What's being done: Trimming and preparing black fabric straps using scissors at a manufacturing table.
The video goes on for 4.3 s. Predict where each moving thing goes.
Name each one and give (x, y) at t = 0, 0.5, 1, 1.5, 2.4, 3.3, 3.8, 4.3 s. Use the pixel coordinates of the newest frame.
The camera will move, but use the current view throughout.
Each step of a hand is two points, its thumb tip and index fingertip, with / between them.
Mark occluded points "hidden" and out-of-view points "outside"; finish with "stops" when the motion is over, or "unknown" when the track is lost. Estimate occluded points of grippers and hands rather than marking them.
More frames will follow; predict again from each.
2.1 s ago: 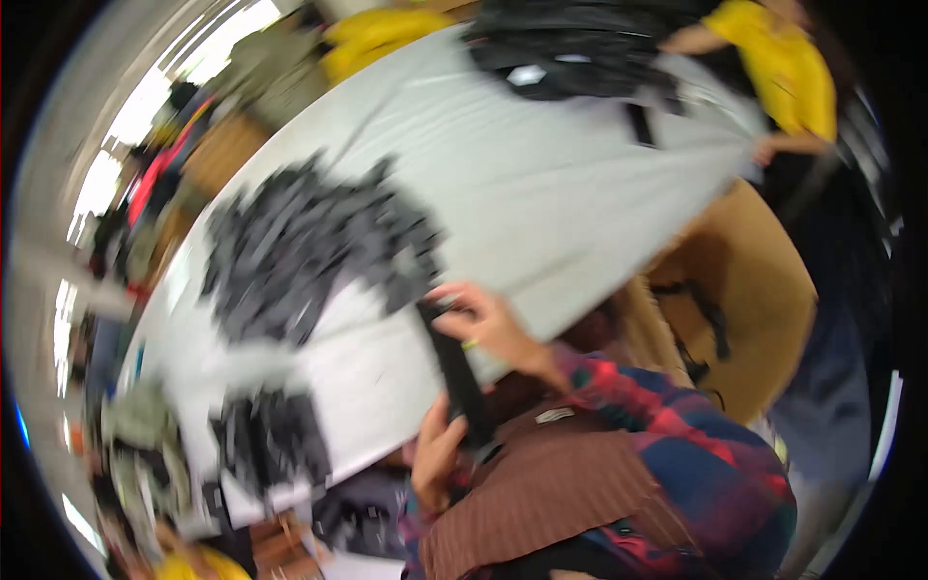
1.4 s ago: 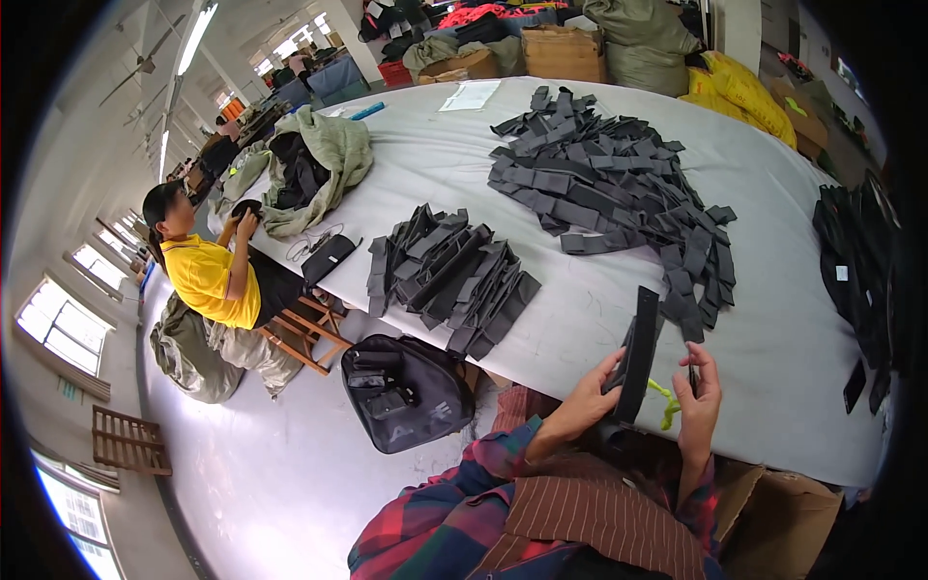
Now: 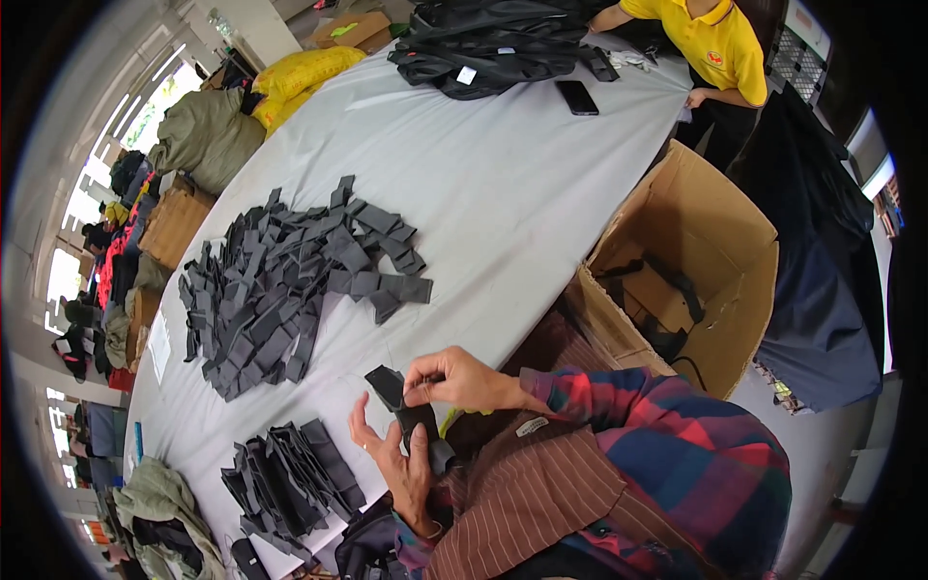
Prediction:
black fabric strap: (412, 416) (422, 395) (416, 393) (418, 397) (422, 403) stops
thread snips with yellow-green cord: (431, 381) (414, 325) (438, 367) (446, 372) (447, 381) (452, 389) (431, 390) (427, 394)
left hand: (422, 427)/(407, 420) (423, 408)/(426, 391) (418, 409)/(414, 385) (416, 414)/(420, 389) (401, 412)/(422, 395) (407, 416)/(427, 401) (420, 419)/(424, 402) (435, 420)/(417, 403)
right hand: (409, 401)/(411, 400) (399, 339)/(406, 344) (442, 375)/(430, 364) (448, 379)/(438, 373) (453, 387)/(443, 381) (454, 395)/(448, 388) (437, 392)/(426, 382) (433, 395)/(423, 386)

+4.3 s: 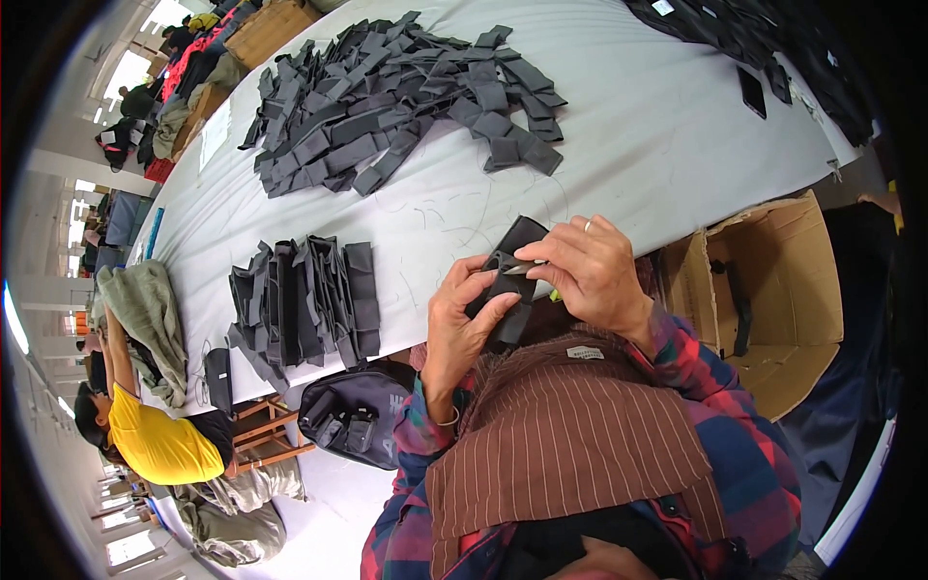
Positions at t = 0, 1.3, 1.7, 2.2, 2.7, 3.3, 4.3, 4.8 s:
black fabric strap: (506, 278) (491, 272) (493, 273) (494, 271) (448, 271) (481, 269) (477, 282) (465, 270)
thread snips with yellow-green cord: (529, 267) (563, 232) (550, 235) (545, 239) (537, 256) (535, 294) (522, 296) (531, 316)
left hand: (515, 299)/(504, 272) (497, 301)/(492, 280) (501, 300)/(498, 282) (496, 301)/(493, 286) (458, 290)/(453, 274) (467, 287)/(476, 257) (460, 271)/(464, 258) (447, 276)/(460, 264)
right hand: (534, 271)/(531, 256) (562, 237)/(559, 223) (550, 242)/(551, 223) (549, 242)/(548, 230) (526, 272)/(521, 240) (528, 304)/(517, 294) (504, 306)/(497, 283) (529, 318)/(515, 320)

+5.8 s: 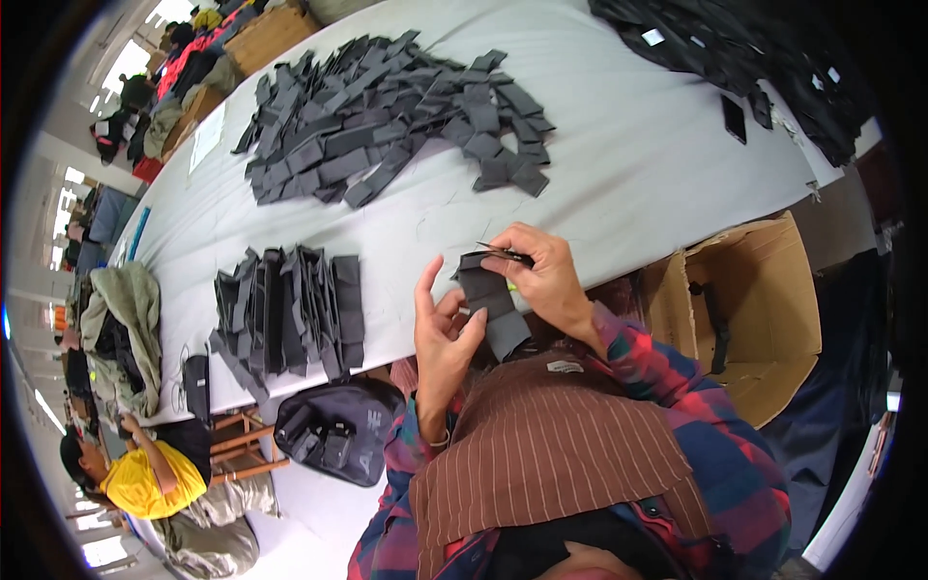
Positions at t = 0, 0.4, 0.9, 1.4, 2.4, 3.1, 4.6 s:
black fabric strap: (490, 300) (473, 269) (456, 272) (429, 266) (437, 277) (457, 289) (471, 345)
thread snips with yellow-green cord: (508, 255) (500, 273) (503, 283) (504, 297) (511, 294) (505, 304) (497, 274)
left hand: (484, 315)/(438, 258) (470, 304)/(452, 271) (427, 301)/(450, 261) (475, 299)/(457, 272) (462, 294)/(448, 265) (457, 295)/(459, 268) (453, 296)/(468, 286)
right hand: (488, 265)/(491, 254) (484, 274)/(479, 262) (509, 287)/(473, 283) (497, 302)/(478, 298) (515, 300)/(504, 286) (497, 313)/(482, 294) (504, 278)/(491, 266)

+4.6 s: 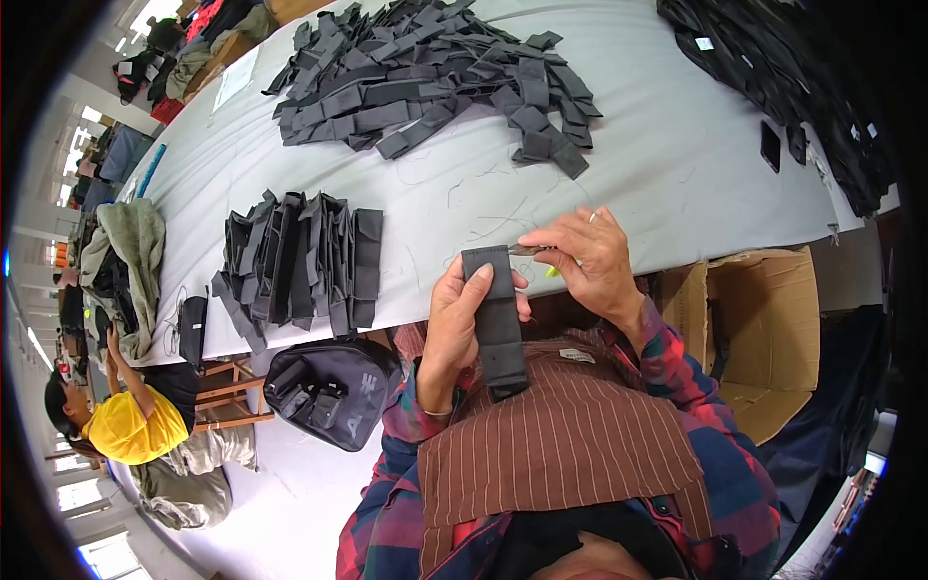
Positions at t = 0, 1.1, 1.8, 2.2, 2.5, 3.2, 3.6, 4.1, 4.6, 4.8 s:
black fabric strap: (496, 319) (483, 327) (485, 332) (484, 331) (485, 333) (484, 334) (488, 335) (487, 330) (479, 334) (474, 334)
thread snips with yellow-green cord: (534, 249) (508, 264) (511, 296) (504, 297) (504, 292) (489, 317) (479, 315) (526, 262) (528, 285) (532, 285)
left hand: (486, 265)/(502, 257) (447, 269)/(470, 265) (444, 275)/(467, 267) (447, 275)/(455, 268) (449, 277)/(460, 269) (449, 275)/(466, 259) (452, 273)/(469, 261) (470, 327)/(471, 280) (479, 315)/(474, 294) (479, 310)/(471, 290)
right hand: (540, 255)/(530, 240) (509, 275)/(501, 255) (514, 301)/(508, 287) (507, 312)/(486, 295) (509, 306)/(485, 296) (498, 320)/(487, 308) (494, 316)/(485, 308) (501, 281)/(500, 272) (512, 296)/(504, 286) (522, 292)/(504, 278)

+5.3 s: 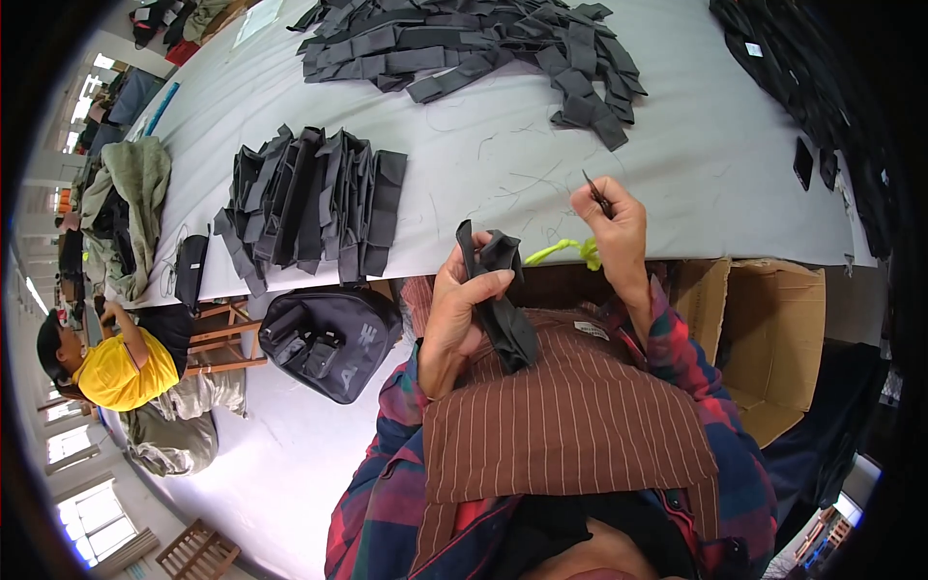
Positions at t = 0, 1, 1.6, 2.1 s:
thread snips with yellow-green cord: (599, 197) (534, 237) (543, 245) (557, 231)
left hand: (509, 277)/(494, 241) (487, 247)/(492, 254) (477, 248)/(480, 264) (493, 256)/(491, 264)
right hand: (568, 205)/(572, 211) (535, 231)/(537, 225) (542, 259)/(538, 234) (540, 246)/(538, 227)

